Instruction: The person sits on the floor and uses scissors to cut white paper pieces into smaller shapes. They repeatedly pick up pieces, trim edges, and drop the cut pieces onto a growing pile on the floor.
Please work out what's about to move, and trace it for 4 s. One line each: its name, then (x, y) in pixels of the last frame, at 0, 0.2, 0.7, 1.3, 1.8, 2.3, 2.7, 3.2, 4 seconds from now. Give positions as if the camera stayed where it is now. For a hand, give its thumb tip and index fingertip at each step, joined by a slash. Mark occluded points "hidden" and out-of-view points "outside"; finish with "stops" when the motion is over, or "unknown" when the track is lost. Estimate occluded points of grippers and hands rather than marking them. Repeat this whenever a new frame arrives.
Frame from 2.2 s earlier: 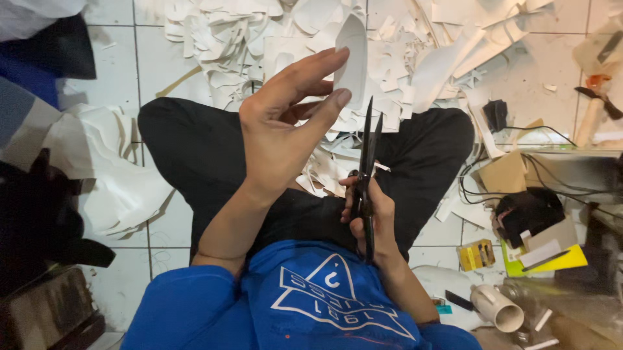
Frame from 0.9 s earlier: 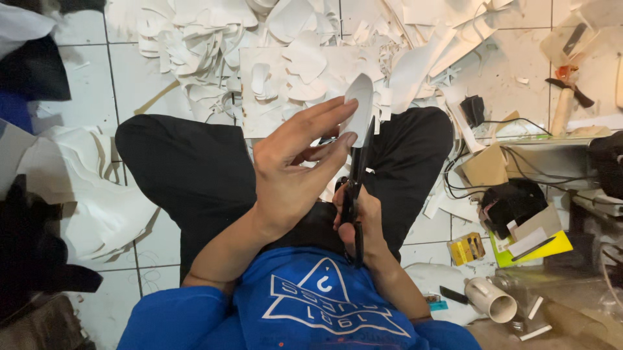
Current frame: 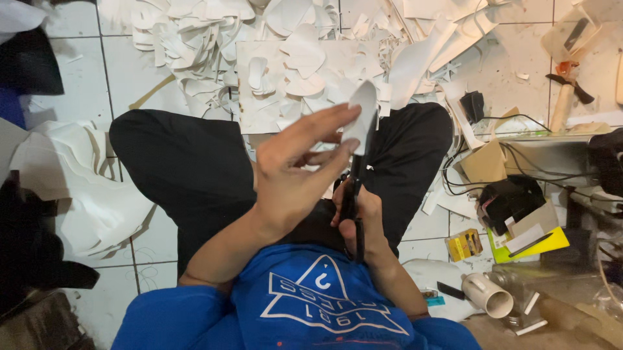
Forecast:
small pointed white paper piece: (362, 117) (363, 128) (358, 128) (364, 150) (361, 151) (347, 151) (333, 149) (332, 143) (346, 133)
left hand: (352, 144)/(353, 114) (353, 156)/(353, 127) (352, 156)/(351, 125) (353, 172)/(357, 147) (351, 162)/(342, 116) (353, 154)/(350, 156) (348, 146)/(346, 148) (349, 140)/(348, 141) (354, 148)/(347, 137)
right hand: (349, 231)/(340, 209) (354, 233)/(338, 200) (348, 229)/(344, 210) (363, 231)/(346, 203) (369, 229)/(351, 212) (367, 236)/(346, 213) (367, 235)/(346, 217) (364, 238)/(348, 222) (357, 228)/(332, 186)

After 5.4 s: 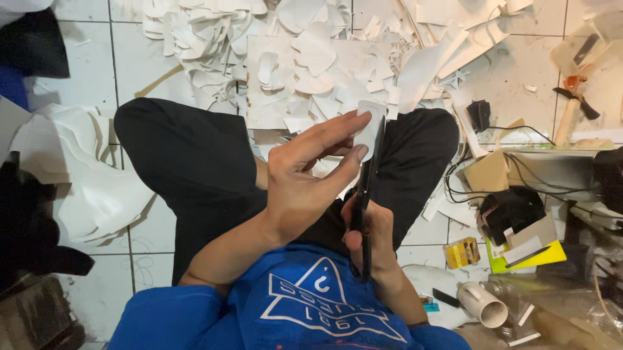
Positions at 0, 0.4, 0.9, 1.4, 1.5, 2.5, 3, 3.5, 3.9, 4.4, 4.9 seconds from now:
large black scissors: (365, 192) (362, 190) (368, 184) (370, 183) (369, 184) (370, 187) (368, 183) (367, 190) (358, 201) (385, 183) (406, 180)
small pointed white paper piece: (368, 130) (365, 127) (372, 146) (369, 155) (368, 156) (347, 147) (344, 154) (341, 141) (327, 125) (262, 72) hidden
left hand: (361, 151)/(362, 121) (361, 148)/(359, 111) (364, 166)/(371, 133) (375, 154)/(365, 158) (373, 153)/(364, 159) (365, 139)/(363, 146) (367, 152)/(361, 156) (359, 143)/(354, 147) (343, 139)/(333, 141) (260, 82)/(251, 79) (267, 54)/(254, 65)
right hand: (356, 241)/(348, 229) (354, 240)/(348, 227) (365, 234)/(350, 216) (367, 238)/(342, 200) (369, 240)/(345, 205) (371, 243)/(356, 227) (379, 247)/(349, 219) (379, 247)/(358, 229) (365, 253)/(354, 240) (386, 210)/(371, 213) (390, 195)/(399, 192)

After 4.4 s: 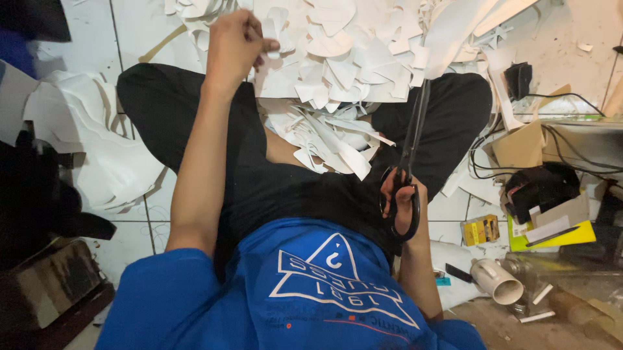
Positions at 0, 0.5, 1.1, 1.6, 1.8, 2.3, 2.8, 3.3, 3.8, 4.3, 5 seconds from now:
large black scissors: (406, 160) (429, 155) (445, 148) (436, 149) (429, 147) (449, 142) (454, 148) (402, 160) (381, 170) (387, 173) (390, 174)
oval white paper piece: hidden hidden hidden (372, 55) (372, 55) (372, 55) (385, 60) (360, 32) (398, 83) (410, 108) (415, 111)
left hand: (269, 43)/(258, 39) (277, 9)/(261, 23) (345, 144)/(343, 129) (250, 53)/(237, 42) (272, 41)/(257, 22) (303, 38)/(304, 20) (386, 52)/(373, 48) (341, 36)/(339, 11) (378, 109)/(378, 76) (390, 132)/(392, 102) (395, 138)/(396, 104)
right hand: (406, 191)/(388, 192) (410, 171)/(421, 168) (423, 168)/(443, 161) (419, 168)/(431, 162) (412, 168)/(424, 160) (430, 161)/(442, 152) (439, 168)/(445, 165) (383, 199)/(383, 176) (373, 215)/(357, 170) (383, 233)/(363, 186) (379, 228)/(365, 198)

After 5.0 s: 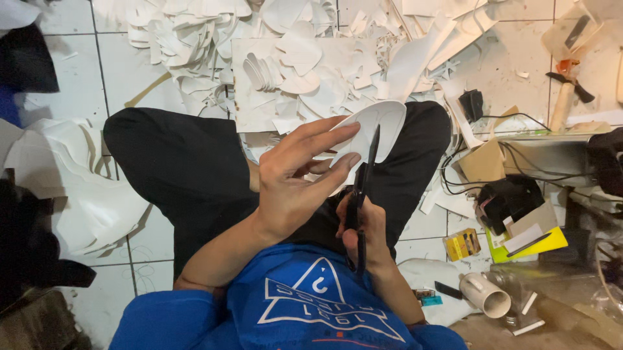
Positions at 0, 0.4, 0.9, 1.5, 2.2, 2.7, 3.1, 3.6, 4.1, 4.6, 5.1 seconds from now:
oval white paper piece: (370, 134) (366, 133) (372, 152) (370, 160) (352, 156) (342, 145) (338, 133) (339, 127) (356, 120) (362, 121) (369, 120)
left hand: (356, 157)/(351, 129) (353, 155)/(349, 125) (359, 173)/(357, 145) (357, 182)/(362, 154) (342, 171)/(353, 146) (324, 155)/(334, 128) (318, 141)/(326, 109) (317, 127)/(325, 93) (361, 142)/(349, 128) (360, 148)/(342, 129) (358, 149)/(348, 121)
right hand: (353, 241)/(342, 217) (351, 241)/(342, 218) (364, 240)/(346, 206) (371, 242)/(348, 219) (378, 240)/(353, 217) (377, 245)/(351, 223) (374, 247)/(354, 230) (372, 247)/(354, 234) (354, 240)/(335, 236) (361, 242)/(342, 216) (358, 246)/(342, 221)

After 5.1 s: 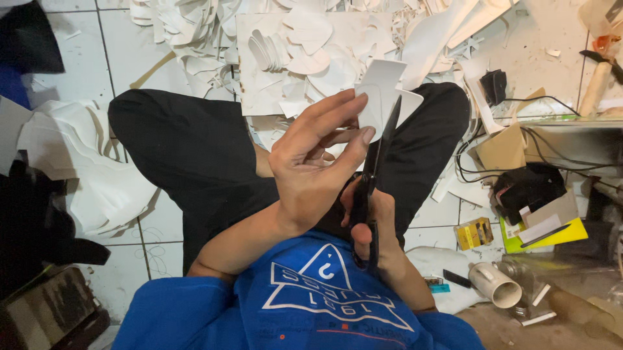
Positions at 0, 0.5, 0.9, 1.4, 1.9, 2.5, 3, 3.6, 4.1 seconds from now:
large black scissors: (369, 180) (369, 182) (365, 181) (371, 172) (373, 174) (378, 170) (375, 172) (370, 180) (370, 174)
oval white paper piece: (382, 103) (386, 103) (380, 100) (386, 124) (381, 127) (381, 136) (366, 132) (346, 135) (346, 139)
left hand: (368, 135)/(358, 103) (370, 137)/(364, 101) (365, 134)/(359, 95) (370, 152)/(371, 122) (362, 149)/(370, 121) (359, 154)/(377, 132) (344, 142)/(369, 125) (366, 127)/(357, 141) (366, 137)/(366, 138)
right hand: (365, 238)/(350, 210) (363, 236)/(349, 214) (356, 232)/(351, 215) (368, 228)/(354, 199) (370, 230)/(354, 209) (377, 238)/(355, 203) (378, 239)/(354, 210) (372, 245)/(349, 219) (382, 241)/(350, 210)

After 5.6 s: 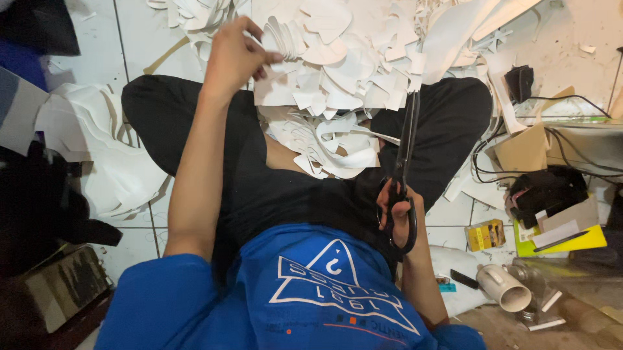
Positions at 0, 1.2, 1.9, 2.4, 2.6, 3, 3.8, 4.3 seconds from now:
large black scissors: (401, 173) (437, 155) (423, 165) (400, 192) (385, 188) (385, 190) (440, 167) (477, 119)
curved white paper offcut: hidden hidden (327, 142) (346, 90) (375, 94) (373, 99) (362, 201) (382, 142)
left hand: (283, 57)/(261, 43) (318, 147)/(322, 131) (329, 147)/(324, 140) (376, 97)/(371, 91) (400, 113)/(387, 95) (393, 119)/(381, 107) (356, 208)/(352, 198) (374, 158)/(379, 138)
right hand: (402, 209)/(384, 204) (417, 174)/(437, 167) (401, 184)/(416, 179) (382, 228)/(374, 195) (375, 237)/(363, 199) (378, 245)/(368, 204) (384, 209)/(402, 182) (388, 149)/(417, 136)

